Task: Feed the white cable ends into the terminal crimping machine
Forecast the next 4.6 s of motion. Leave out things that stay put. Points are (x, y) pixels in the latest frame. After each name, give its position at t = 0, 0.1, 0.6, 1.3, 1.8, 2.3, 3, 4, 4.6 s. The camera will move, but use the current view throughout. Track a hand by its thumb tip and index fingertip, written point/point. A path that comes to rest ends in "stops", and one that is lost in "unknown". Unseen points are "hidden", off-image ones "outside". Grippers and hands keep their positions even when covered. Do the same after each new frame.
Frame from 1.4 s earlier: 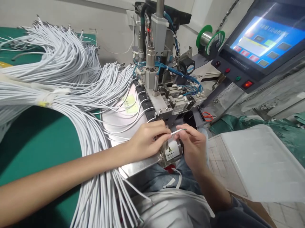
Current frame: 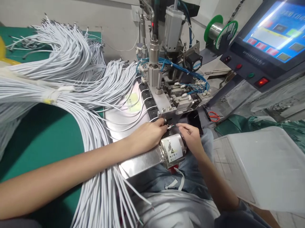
white cable: (171, 127) (171, 126) (170, 127) (164, 128) (159, 119) (147, 110) stops
white cable: (138, 193) (138, 193) (138, 193) (138, 193) (129, 188) (172, 134) (174, 127) (172, 127) (171, 126)
left hand: (164, 131)/(162, 132) (163, 130)/(163, 130) (158, 130)/(169, 126) (152, 134)/(153, 136) (147, 126)/(150, 127) (171, 136)/(172, 135) (169, 129)/(174, 131) (168, 128)/(173, 132) (165, 131)/(167, 132)
right hand: (178, 127)/(174, 128) (176, 126)/(174, 127) (171, 124)/(172, 128) (170, 123)/(174, 128) (141, 191)/(141, 197) (173, 136)/(173, 137) (176, 129)/(173, 128) (174, 128)/(171, 130) (176, 126)/(172, 130)

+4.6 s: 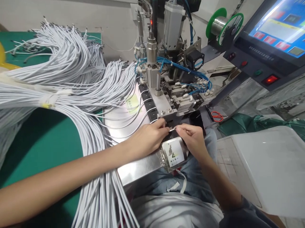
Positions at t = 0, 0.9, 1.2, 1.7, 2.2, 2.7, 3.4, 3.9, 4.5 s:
white cable: (172, 130) (171, 127) (171, 127) (170, 126) (170, 127) (154, 121) (146, 110) stops
white cable: hidden hidden hidden hidden hidden hidden (180, 156) (173, 129) (172, 131)
left hand: (166, 135)/(168, 135) (158, 135)/(169, 129) (159, 135)/(168, 129) (160, 135)/(168, 129) (158, 136)/(162, 135) (147, 131)/(150, 129) (177, 149)/(176, 146) (168, 132)/(170, 136) (167, 132)/(171, 137)
right hand: (177, 129)/(174, 133) (173, 127)/(174, 131) (174, 127)/(174, 131) (173, 127)/(174, 132) (172, 126)/(177, 133) (175, 158)/(173, 166) (168, 170)/(166, 173) (176, 130)/(172, 130) (174, 131)/(172, 135)

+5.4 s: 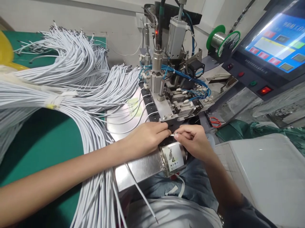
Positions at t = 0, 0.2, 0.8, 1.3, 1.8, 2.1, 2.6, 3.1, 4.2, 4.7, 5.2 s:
left hand: (163, 134)/(168, 137) (169, 135)/(171, 139) (168, 136)/(166, 135) (173, 134)/(172, 139) (166, 135)/(169, 140) (170, 133)/(172, 138) (169, 137)/(170, 138) (162, 138)/(166, 136) stops
right hand: (175, 135)/(174, 140) (175, 131)/(172, 136) (175, 132)/(176, 140) (174, 133)/(170, 135) (176, 133)/(175, 141) (175, 129)/(171, 134) (176, 131)/(173, 137) (178, 130)/(177, 134) (174, 130)/(175, 136) stops

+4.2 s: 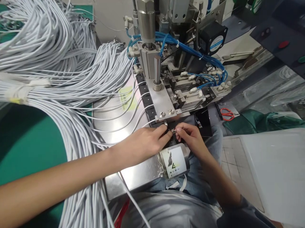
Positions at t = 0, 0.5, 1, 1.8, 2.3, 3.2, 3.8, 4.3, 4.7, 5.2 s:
white cable: (173, 131) (173, 131) (173, 132) (158, 121) (147, 108) stops
white cable: (134, 201) (134, 201) (134, 201) (134, 201) (187, 165) (176, 149) (176, 144) (173, 130) stops
left hand: (158, 138)/(171, 132) (158, 138)/(171, 132) (160, 139)/(169, 134) (144, 132)/(147, 132) (181, 181)/(181, 167) (172, 154)/(177, 155) (167, 148)/(171, 146) (157, 136)/(165, 131) (157, 138)/(169, 131) (159, 139)/(166, 136)
right hand: (176, 128)/(177, 135) (176, 129)/(176, 135) (175, 128)/(177, 135) (184, 168)/(180, 170) (179, 170)/(178, 170) (181, 149)/(176, 151) (181, 143)/(176, 148) (180, 131)/(176, 129) (176, 130)/(176, 133) (175, 129)/(175, 130)

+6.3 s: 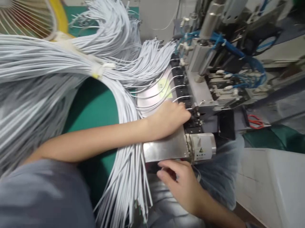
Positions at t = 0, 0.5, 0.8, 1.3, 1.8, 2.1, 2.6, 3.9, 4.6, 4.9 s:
white cable: (190, 109) (179, 96) stops
white cable: hidden (173, 155) (212, 123) (218, 123) (214, 121) (211, 119) (206, 118) (203, 118) (190, 108) (188, 110)
left hand: (179, 114)/(179, 117) (197, 127)/(189, 129) (205, 128)/(201, 127) (209, 125)/(208, 129) (206, 125)/(202, 131) (204, 124)/(196, 124) (188, 123)/(197, 121) (187, 122)/(195, 120) (177, 114)/(178, 115) (177, 114)/(177, 117)
right hand: (164, 173)/(160, 174) (184, 161)/(180, 162) (210, 125)/(213, 120) (216, 124)/(210, 123) (212, 122)/(205, 126) (210, 122)/(208, 132) (210, 120)/(205, 127) (203, 117)/(203, 122) (187, 163)/(182, 166) (149, 177)/(147, 185)

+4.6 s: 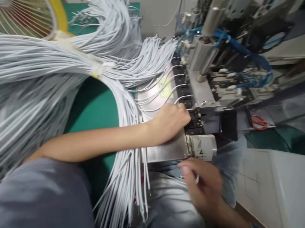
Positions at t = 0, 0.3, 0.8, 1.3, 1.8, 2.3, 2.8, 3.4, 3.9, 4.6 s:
white cable: (190, 110) (189, 111) (182, 95) stops
white cable: hidden (146, 171) (209, 129) (209, 119) (208, 122) (209, 124) (210, 124) (204, 121) (201, 121) (201, 121)
left hand: (177, 116)/(178, 116) (177, 115)/(178, 118) (208, 133)/(202, 130) (205, 122)/(202, 126) (207, 124)/(201, 130) (204, 123)/(201, 123) (205, 124)/(206, 130) (198, 126)/(196, 127) (188, 124)/(196, 122) (188, 124)/(195, 122)
right hand: (186, 166)/(181, 169) (148, 178)/(146, 186) (207, 131)/(207, 129) (215, 121)/(208, 119) (214, 122)/(205, 125) (211, 123)/(207, 129) (213, 125)/(203, 127) (210, 120)/(203, 124) (205, 120)/(204, 124) (204, 119)/(202, 121)

